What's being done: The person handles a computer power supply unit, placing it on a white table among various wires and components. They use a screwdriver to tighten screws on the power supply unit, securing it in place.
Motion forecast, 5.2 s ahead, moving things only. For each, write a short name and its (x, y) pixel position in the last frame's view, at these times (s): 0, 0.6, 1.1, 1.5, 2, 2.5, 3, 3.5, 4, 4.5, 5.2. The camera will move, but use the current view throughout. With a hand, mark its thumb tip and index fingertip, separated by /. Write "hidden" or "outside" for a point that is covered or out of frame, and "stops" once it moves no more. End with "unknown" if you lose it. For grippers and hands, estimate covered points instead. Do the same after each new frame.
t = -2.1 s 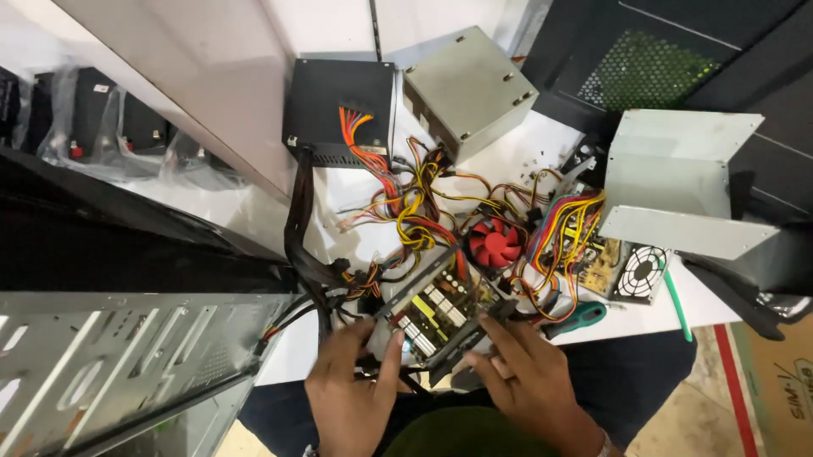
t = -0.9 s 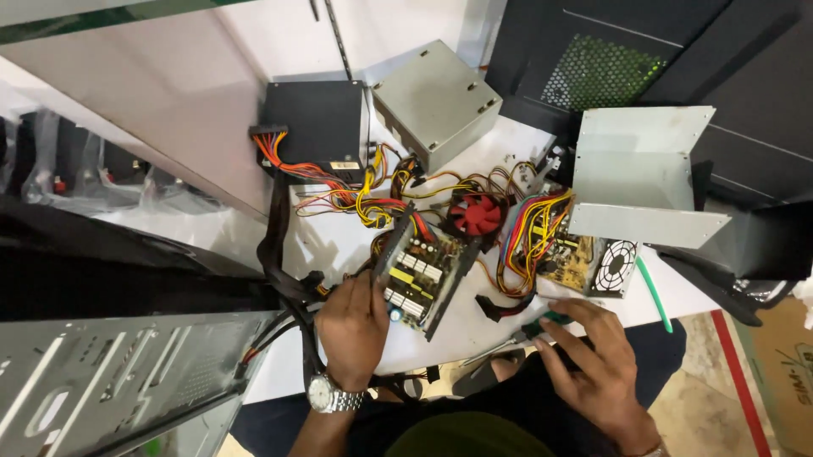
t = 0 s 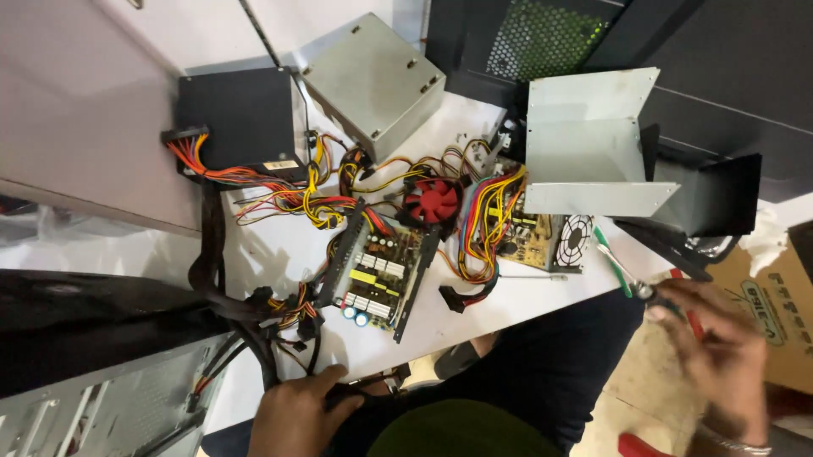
closed grey power supply unit: (373, 84) (373, 84) (373, 84) (373, 84) (387, 76) (380, 51) (391, 59) (408, 125) (381, 141) (510, 244) (482, 270)
open black power supply with circuit board: (377, 273) (377, 273) (377, 273) (377, 273) (377, 273) (377, 273) (377, 273) (395, 291) (387, 299) (343, 248) hidden
green-handled screwdriver: (658, 298) (653, 276) (622, 253) (631, 259) stops
short metal screwdriver bit: (615, 261) (615, 237) hidden hidden hidden hidden hidden hidden hidden hidden hidden
left hand: (357, 402)/(341, 374) (347, 393)/(336, 381) (378, 347)/(342, 348) (398, 189)/(334, 120) (404, 137)/(354, 30) (388, 128)/(324, 2) (428, 146)/(322, 7) (438, 227)/(343, 105) (410, 286)/(305, 152) (486, 366)/(478, 261) (460, 378)/(438, 267)
right hand: (650, 318)/(652, 299) (646, 275)/(652, 263) (649, 255)/(657, 247) (565, 301)/(563, 301) (502, 324)/(502, 318) (506, 324)/(504, 319) (402, 372)/(412, 294) (418, 334)/(424, 304) (413, 346)/(416, 321) (385, 322)/(391, 311) (509, 351)/(574, 198)

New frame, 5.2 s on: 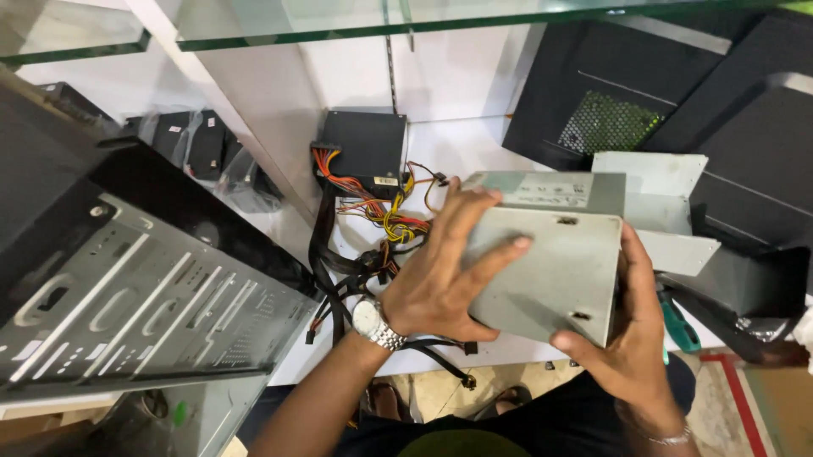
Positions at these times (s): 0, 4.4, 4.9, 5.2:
black sleeved cable bundle: (328, 256) (326, 242) (321, 231) (321, 231)
left hand: (515, 343)/(521, 238) (410, 319)/(386, 230) (413, 288)/(399, 279) (396, 250)/(386, 258)

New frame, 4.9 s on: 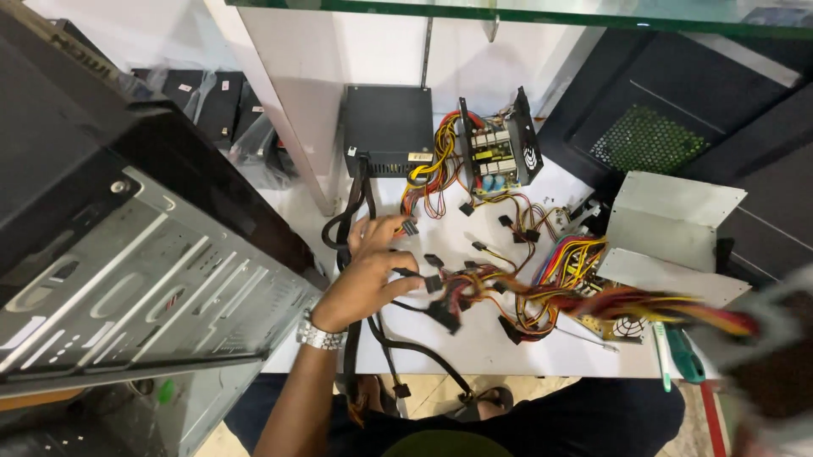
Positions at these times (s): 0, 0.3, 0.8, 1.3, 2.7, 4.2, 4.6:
closed grey power supply unit: hidden hidden (551, 343) (502, 319) (488, 328) (697, 319) (707, 323)
black sleeved cable bundle: (346, 235) (346, 235) (346, 235) (346, 235) (346, 235) (346, 235) (368, 241)
left hand: (428, 288)/(414, 277) (415, 248)/(402, 254) (375, 226)/(378, 225) (406, 249)/(398, 259) (431, 267)/(385, 274) (345, 304)/(416, 275) (375, 305)/(398, 289)

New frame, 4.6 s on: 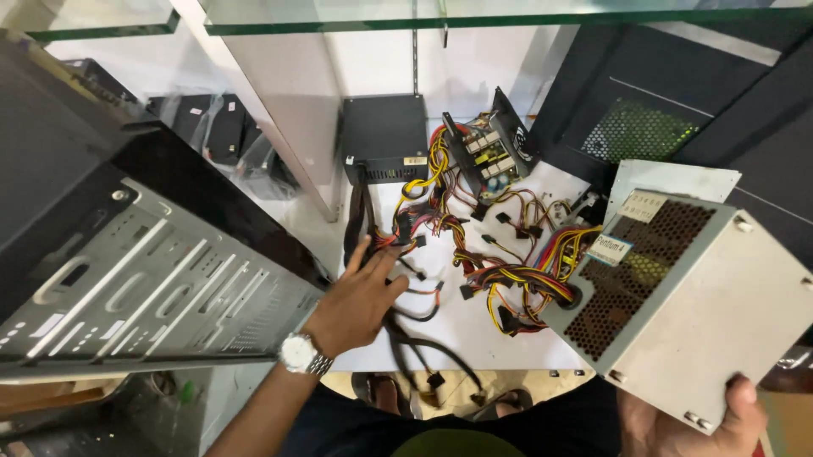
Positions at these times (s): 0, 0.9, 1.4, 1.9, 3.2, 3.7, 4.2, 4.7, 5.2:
closed grey power supply unit: (692, 305) (682, 318) (503, 368) (451, 340) (443, 298) (446, 291) (435, 291) (430, 299) (441, 325)
black sleeved cable bundle: (361, 241) (398, 209) (396, 188) (411, 207) stops
open power supply with tan board and fan grille: (568, 251) (568, 251) (568, 251) (568, 251) (577, 269) stops
left hand: (376, 304)/(397, 288) (401, 216)/(386, 201) (467, 177)/(462, 118) (459, 386)/(475, 268) (456, 370)/(456, 254) (472, 372)/(459, 252) (431, 389)/(391, 255) (426, 306)/(371, 258) (423, 366)/(367, 301)
right hand: (747, 383)/(745, 302) (718, 391)/(732, 305) (546, 407)/(555, 358) (486, 360)/(487, 325) (490, 298)/(481, 277) (609, 338)/(605, 335) (544, 345)/(543, 341) (466, 348)/(465, 308) (469, 357)/(507, 299)

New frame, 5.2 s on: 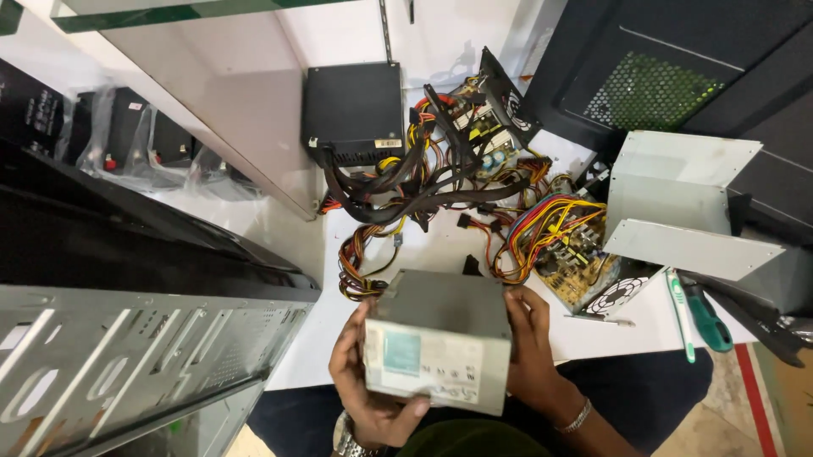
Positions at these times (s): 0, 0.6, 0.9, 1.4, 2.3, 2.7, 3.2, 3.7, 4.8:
closed grey power supply unit: (438, 340) (448, 316) (443, 316) (445, 307) stops
green-handled screwdriver: (706, 317) (706, 317) (706, 317) (706, 317) (706, 317) (706, 317) (713, 326) (781, 415) (533, 394)
long metal screwdriver bit: (605, 320) (605, 320) (605, 320) (605, 320) (600, 404) (517, 400) (506, 408) hidden (465, 356)
left hand: (422, 396)/(352, 326) (446, 387)/(393, 342) (440, 384)/(404, 346) (433, 388)/(410, 358) (541, 411)/(537, 372) (545, 404)/(552, 396) (534, 407)/(543, 394) (457, 356)/(469, 325) (463, 353)/(486, 362)
right hand: (472, 357)/(509, 295) (483, 379)/(491, 279) (477, 363)/(491, 275) (567, 350)/(553, 330) (626, 409)/(618, 397) (686, 344)/(688, 346) (720, 345)/(732, 322) (802, 430)/(759, 389) (503, 396)/(492, 372)

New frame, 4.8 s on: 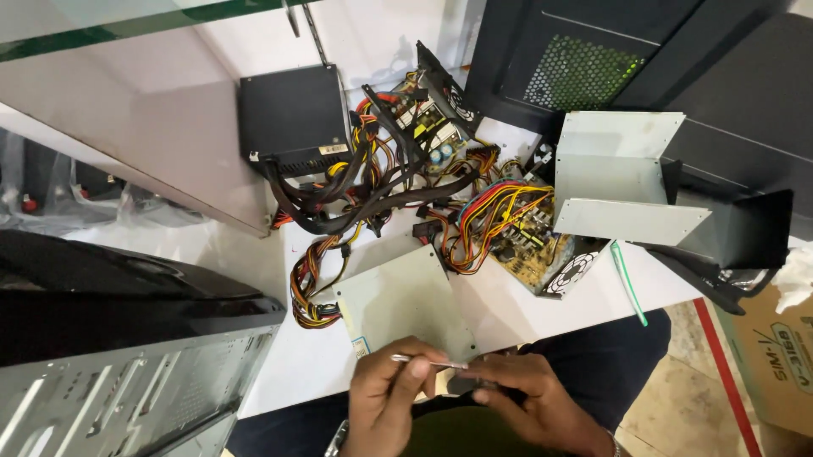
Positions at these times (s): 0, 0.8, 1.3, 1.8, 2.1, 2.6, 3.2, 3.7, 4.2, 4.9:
green-handled screwdriver: (502, 385) (645, 333) (627, 316) (539, 380) (535, 384) (533, 402) (651, 364) (629, 359) (591, 358) (609, 376)
long metal screwdriver bit: (427, 362) (463, 359) (450, 362) (480, 375) (480, 378) (483, 394) (523, 327) (497, 349) (472, 339) (504, 349)
left hand: (423, 359)/(449, 364) (462, 357)/(487, 361) (444, 365)/(462, 355) (485, 374)/(503, 369) (485, 379)/(502, 373) (496, 394)/(506, 385) (482, 371)/(472, 336) (466, 365)/(469, 325) stops
right hand: (472, 392)/(459, 370) (618, 316)/(628, 328) (607, 303)/(628, 282) (526, 385)/(516, 355) (511, 387)/(507, 348) (510, 423)/(496, 357) (628, 378)/(638, 341) (637, 368)/(686, 341) (592, 367)/(635, 345) (609, 390)/(619, 366)

